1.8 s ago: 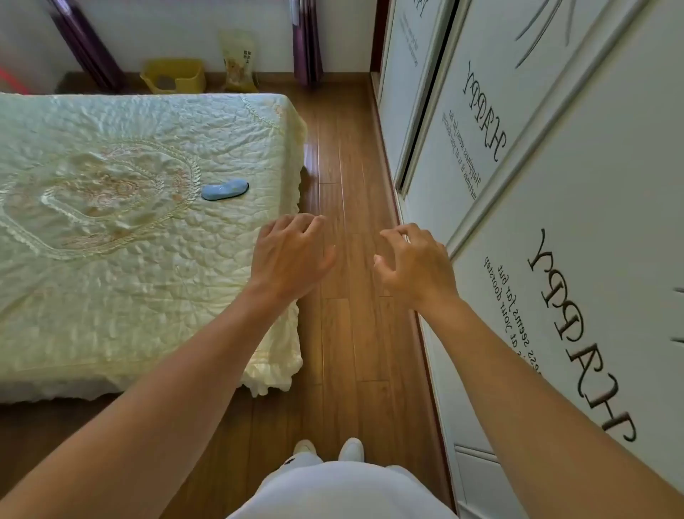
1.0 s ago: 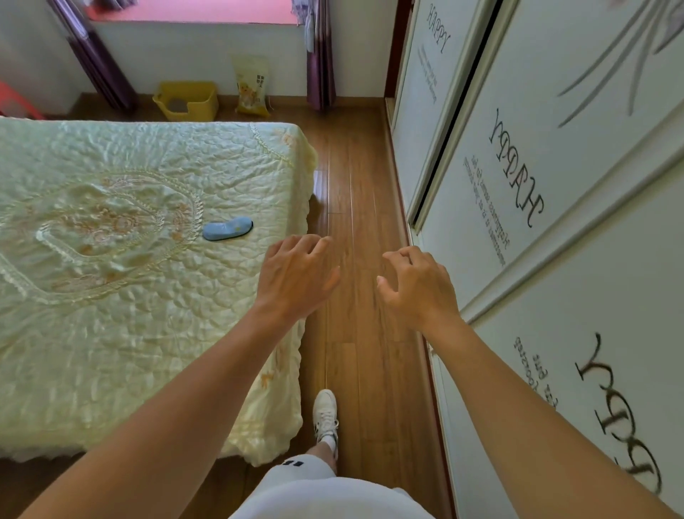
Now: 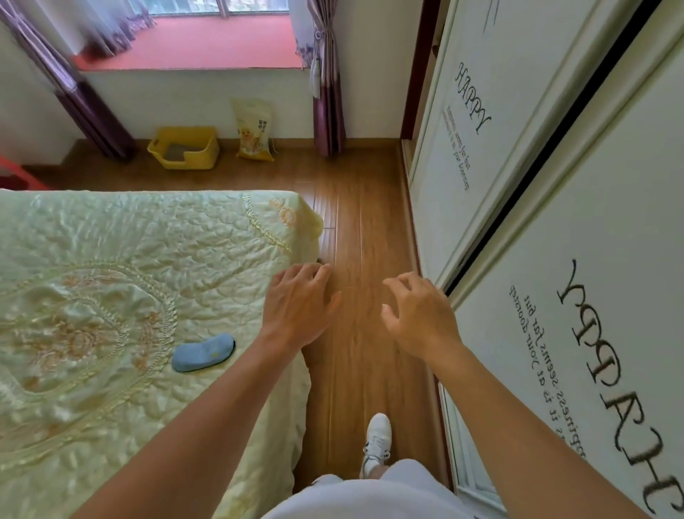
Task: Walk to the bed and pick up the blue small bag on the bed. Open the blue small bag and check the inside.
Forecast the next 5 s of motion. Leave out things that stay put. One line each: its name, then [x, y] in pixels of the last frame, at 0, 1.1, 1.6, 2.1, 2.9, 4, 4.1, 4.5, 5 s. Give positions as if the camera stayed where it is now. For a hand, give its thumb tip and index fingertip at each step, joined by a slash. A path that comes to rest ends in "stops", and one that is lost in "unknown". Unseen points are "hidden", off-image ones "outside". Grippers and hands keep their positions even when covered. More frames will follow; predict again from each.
small blue and black fabric pouch (eye mask): [203, 353] [203, 353] [203, 353] [203, 353] [199, 355] [102, 281] [91, 270] [73, 247] [71, 255]
left hand: [338, 293]/[328, 272] [172, 224]/[156, 225] [151, 278]/[131, 288] [183, 322]/[167, 330] [206, 371]/[194, 352] [90, 276]/[84, 283] [72, 266]/[67, 271] [78, 228]/[72, 243] [79, 249]/[81, 258]
right hand: [385, 306]/[387, 283] [197, 208]/[188, 200] [167, 248]/[152, 249] [182, 282]/[168, 287] [227, 337]/[211, 345] [54, 280]/[69, 288] [53, 272]/[64, 279] [28, 246]/[27, 252] [22, 248]/[1, 246]

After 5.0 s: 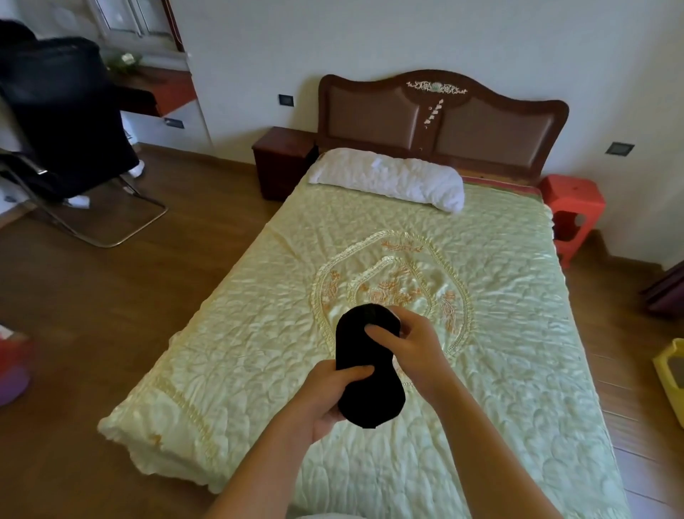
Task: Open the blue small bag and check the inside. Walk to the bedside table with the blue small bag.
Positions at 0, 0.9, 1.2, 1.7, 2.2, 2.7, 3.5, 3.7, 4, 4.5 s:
small blue and black fabric pouch (eye mask): [370, 365] [356, 359] [350, 366] [327, 381] [248, 432] outside outside outside outside outside
left hand: [376, 373]/[376, 369] [360, 346]/[371, 342] [355, 361]/[354, 354] [332, 373]/[332, 368] [249, 421]/[249, 414] outside outside outside outside outside
right hand: [370, 331]/[364, 320] [381, 379]/[363, 369] [380, 356]/[384, 336] [355, 374]/[347, 375] [276, 413]/[267, 418] outside outside outside outside outside

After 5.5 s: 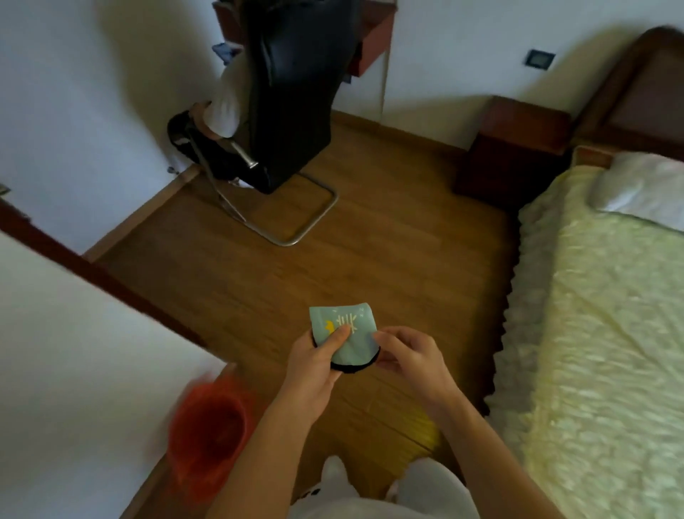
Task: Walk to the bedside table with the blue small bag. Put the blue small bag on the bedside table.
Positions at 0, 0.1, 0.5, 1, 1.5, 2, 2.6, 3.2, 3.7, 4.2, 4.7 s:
small blue and black fabric pouch (eye mask): [345, 336] [372, 313] [478, 229] [550, 159] [546, 98] [558, 61] [593, 23] [588, 33] [536, 100] [524, 121] [527, 115]
left hand: [349, 331]/[344, 322] [376, 307]/[373, 301] [485, 223]/[477, 221] [558, 153]/[550, 158] [550, 94]/[543, 101] [562, 56]/[556, 60] [597, 19]/[590, 26] [593, 27]/[584, 35] [539, 97]/[535, 99] [525, 119]/[521, 121] [530, 126]/[527, 121]
right hand: [374, 334]/[369, 337] [399, 311]/[394, 316] [511, 225]/[497, 234] [584, 151]/[565, 164] [576, 88]/[563, 100] [582, 51]/[569, 65] [617, 12]/[608, 20] [606, 27]/[597, 37] [555, 104]/[554, 107] [537, 140]/[543, 136] [538, 135]/[543, 136]

